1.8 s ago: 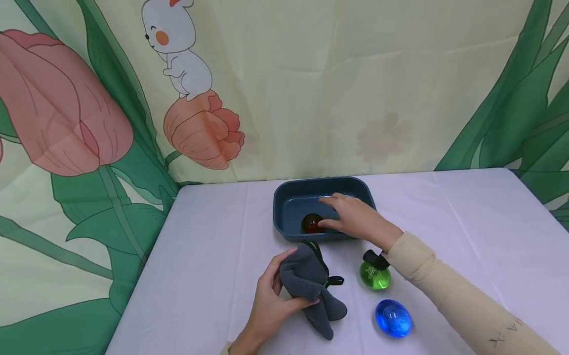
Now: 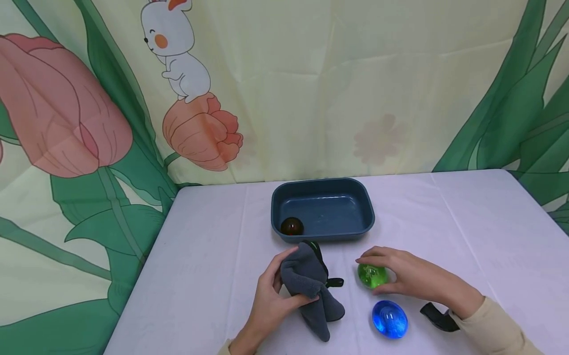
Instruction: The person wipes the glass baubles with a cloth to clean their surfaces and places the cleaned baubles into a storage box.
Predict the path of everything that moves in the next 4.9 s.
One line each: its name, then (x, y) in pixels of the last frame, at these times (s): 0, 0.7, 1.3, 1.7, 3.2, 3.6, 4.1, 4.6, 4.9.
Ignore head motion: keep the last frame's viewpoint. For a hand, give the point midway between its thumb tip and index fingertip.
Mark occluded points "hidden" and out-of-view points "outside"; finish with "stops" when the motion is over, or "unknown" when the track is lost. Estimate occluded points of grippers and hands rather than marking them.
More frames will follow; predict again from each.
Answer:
green glass bauble: (373, 274) (373, 273) (366, 257) (351, 259) (329, 256) (324, 254) stops
dark gray cloth: (309, 285) (309, 285) (311, 281) (318, 276) (325, 278) stops
left hand: (310, 270) (311, 270) (313, 267) (320, 263) (329, 260) stops
right hand: (367, 281) (370, 277) (361, 262) (348, 261) (329, 253) (336, 255) (339, 264) (338, 258) (336, 254)

